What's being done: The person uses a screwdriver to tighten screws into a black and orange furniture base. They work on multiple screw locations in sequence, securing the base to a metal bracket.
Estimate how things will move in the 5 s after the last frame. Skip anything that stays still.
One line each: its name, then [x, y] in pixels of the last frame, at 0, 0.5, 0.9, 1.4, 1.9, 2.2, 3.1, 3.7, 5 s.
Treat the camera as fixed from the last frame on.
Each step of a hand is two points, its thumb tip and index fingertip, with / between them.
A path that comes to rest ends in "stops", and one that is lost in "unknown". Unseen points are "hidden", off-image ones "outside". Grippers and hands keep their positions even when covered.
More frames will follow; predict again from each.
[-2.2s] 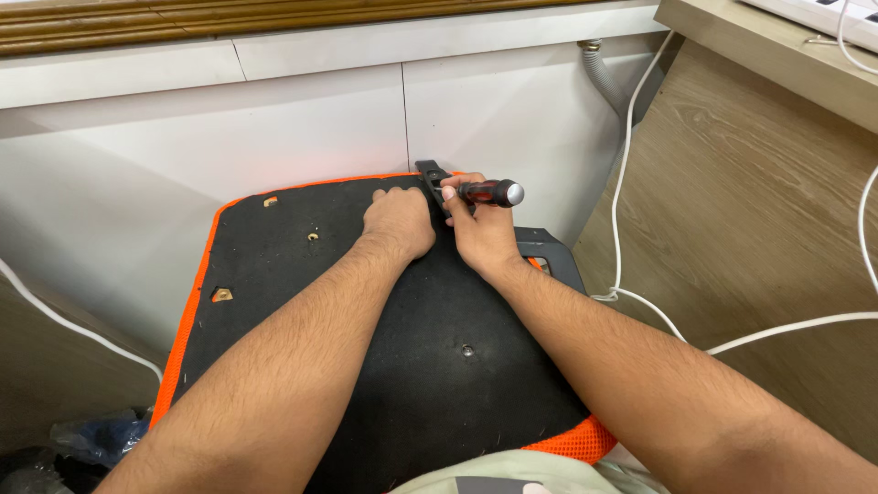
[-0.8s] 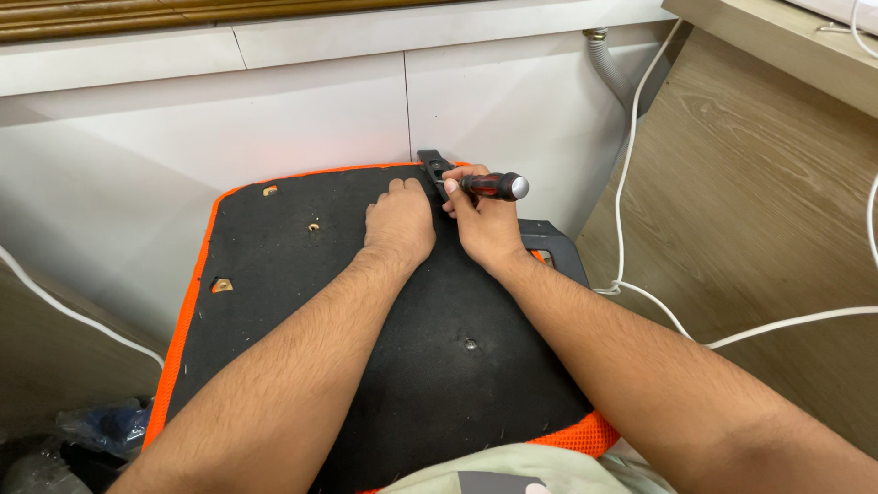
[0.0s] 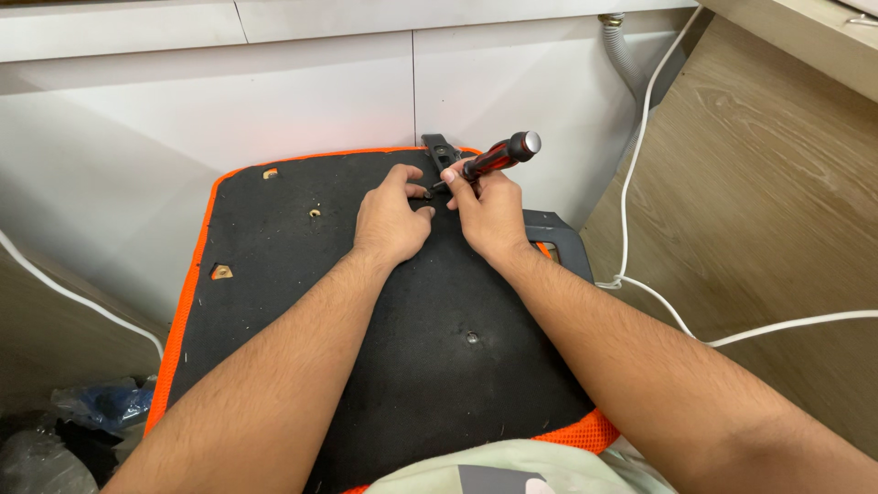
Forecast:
red and black screwdriver: [481, 165] [481, 162] [481, 159] [454, 129] [463, 138] [471, 139] [461, 146] stops
right hand: [447, 175]/[452, 177] [445, 176]/[451, 178] [444, 176]/[448, 182] [422, 166]/[428, 171] [423, 176]/[432, 183] [431, 174]/[430, 183] [422, 181]/[428, 187] stops

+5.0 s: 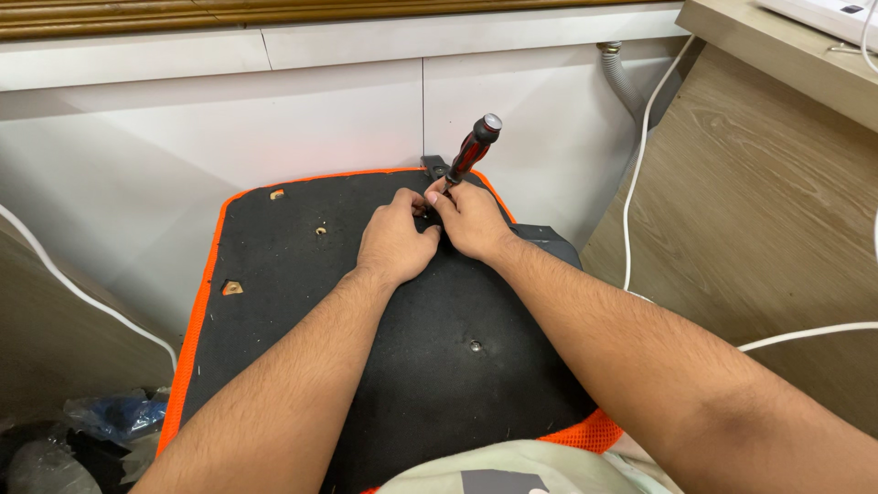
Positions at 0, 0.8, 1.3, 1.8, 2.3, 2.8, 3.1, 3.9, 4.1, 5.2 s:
left hand: [434, 231]/[418, 203] [439, 234]/[424, 206] [436, 233]/[424, 209] [438, 234]/[424, 209] [436, 230]/[434, 218] stops

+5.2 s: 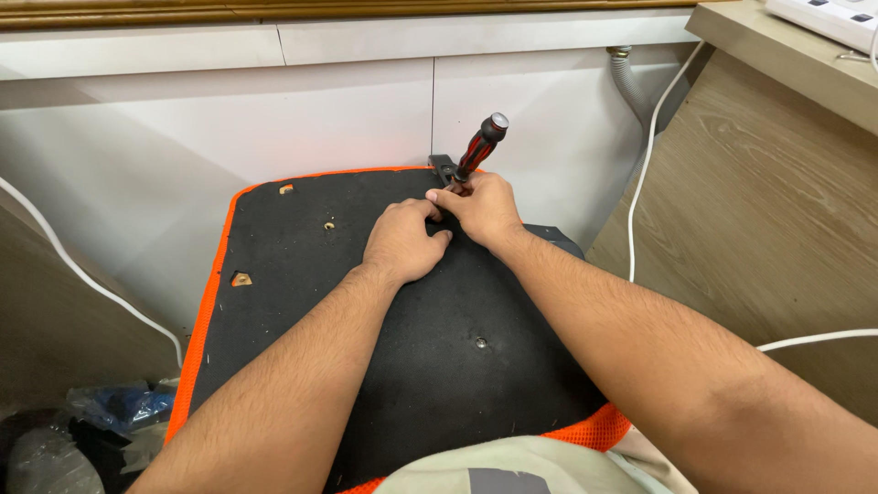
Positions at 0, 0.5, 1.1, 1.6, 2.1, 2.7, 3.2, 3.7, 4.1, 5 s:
red and black screwdriver: [472, 159] [444, 152] [460, 149] [459, 139] [461, 145] [454, 148] [443, 146] [448, 144] [457, 145] [475, 159]
right hand: [435, 196]/[450, 203] [424, 192]/[435, 208] [429, 192]/[440, 209] [432, 189]/[444, 210] [434, 186]/[444, 208] [429, 190]/[435, 208] [425, 196]/[437, 206] [427, 194]/[434, 201] [428, 192]/[438, 195] [445, 181]/[451, 187]

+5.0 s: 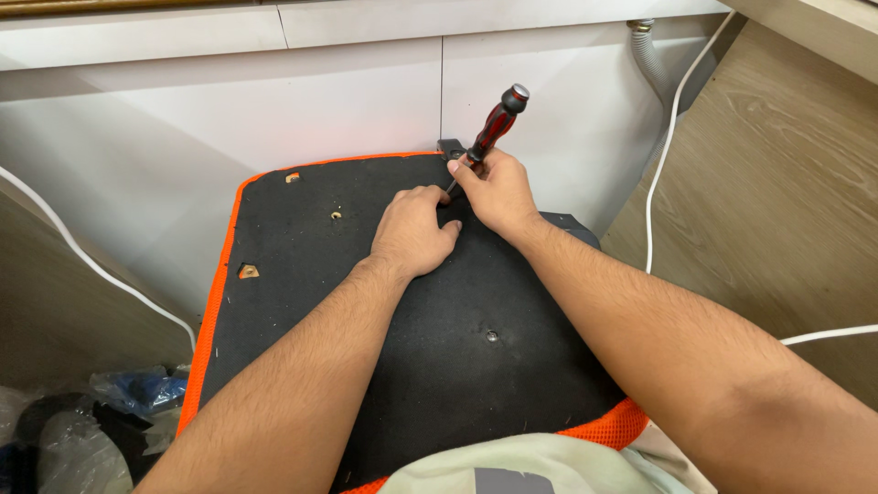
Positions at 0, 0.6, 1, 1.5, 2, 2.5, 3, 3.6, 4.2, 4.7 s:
red and black screwdriver: [484, 141] [506, 153] [507, 157] [513, 155] stops
left hand: [456, 227]/[443, 201] [454, 225]/[429, 199] [460, 231]/[433, 200] [460, 220]/[438, 208] [443, 203]/[424, 201] [438, 207]/[426, 204] [445, 202]/[428, 203] [445, 205]/[439, 200] [439, 204]/[427, 203] [443, 200]/[429, 203]
right hand: [453, 165]/[459, 171] [472, 169]/[475, 177] [472, 173]/[479, 176] [475, 171]/[481, 178] [477, 172]/[483, 177] [477, 172]/[483, 176] [476, 172]/[484, 178] [470, 173]/[476, 180] [470, 172]/[477, 177] [477, 157]/[483, 166]

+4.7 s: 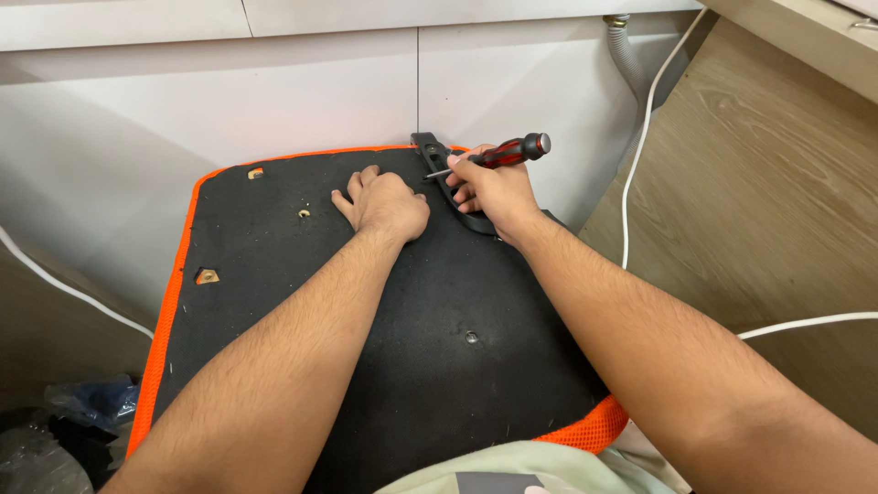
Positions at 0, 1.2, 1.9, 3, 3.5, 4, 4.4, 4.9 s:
red and black screwdriver: [492, 158] [490, 163] [475, 156] [359, 137] [364, 139] [376, 139] [395, 180] [391, 179]
left hand: [419, 204]/[404, 207] [410, 180]/[391, 171] [347, 192]/[350, 194] [285, 171]/[289, 164] [284, 202]/[284, 198] [303, 214]/[295, 205] [309, 222]/[303, 208] [311, 221]/[304, 214]
right hand: [451, 160]/[458, 169] [451, 166]/[456, 171] [443, 153]/[447, 182] [353, 129]/[360, 52] [361, 132]/[369, 58] [377, 126]/[403, 62] [407, 165]/[440, 142] [407, 162]/[429, 149]

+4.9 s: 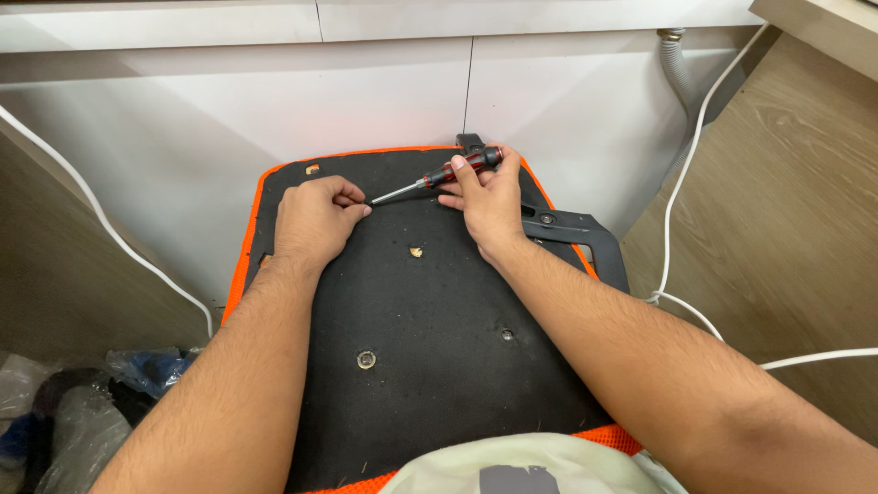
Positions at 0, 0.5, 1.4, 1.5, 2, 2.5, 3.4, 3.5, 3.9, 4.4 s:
right hand: [460, 159]/[481, 147] [460, 162]/[481, 152] [464, 161]/[479, 150] [464, 162]/[479, 150] [462, 157]/[475, 158] [471, 160]/[485, 131] [466, 168]/[472, 159] [466, 166]/[473, 165] [464, 168]/[471, 161] [464, 167]/[473, 168]

